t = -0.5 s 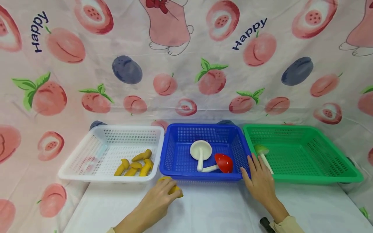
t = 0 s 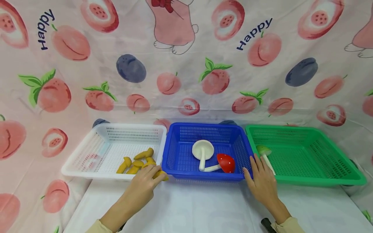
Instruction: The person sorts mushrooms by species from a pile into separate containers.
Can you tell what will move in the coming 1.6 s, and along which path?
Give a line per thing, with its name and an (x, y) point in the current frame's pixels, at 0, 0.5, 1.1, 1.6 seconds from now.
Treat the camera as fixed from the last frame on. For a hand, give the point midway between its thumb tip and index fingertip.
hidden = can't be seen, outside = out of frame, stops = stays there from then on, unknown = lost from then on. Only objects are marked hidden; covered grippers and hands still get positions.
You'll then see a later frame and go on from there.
yellow-brown toy mushroom: (157, 172) (146, 165) (131, 157) hidden
left hand: (161, 177) (148, 169) (134, 161) unknown

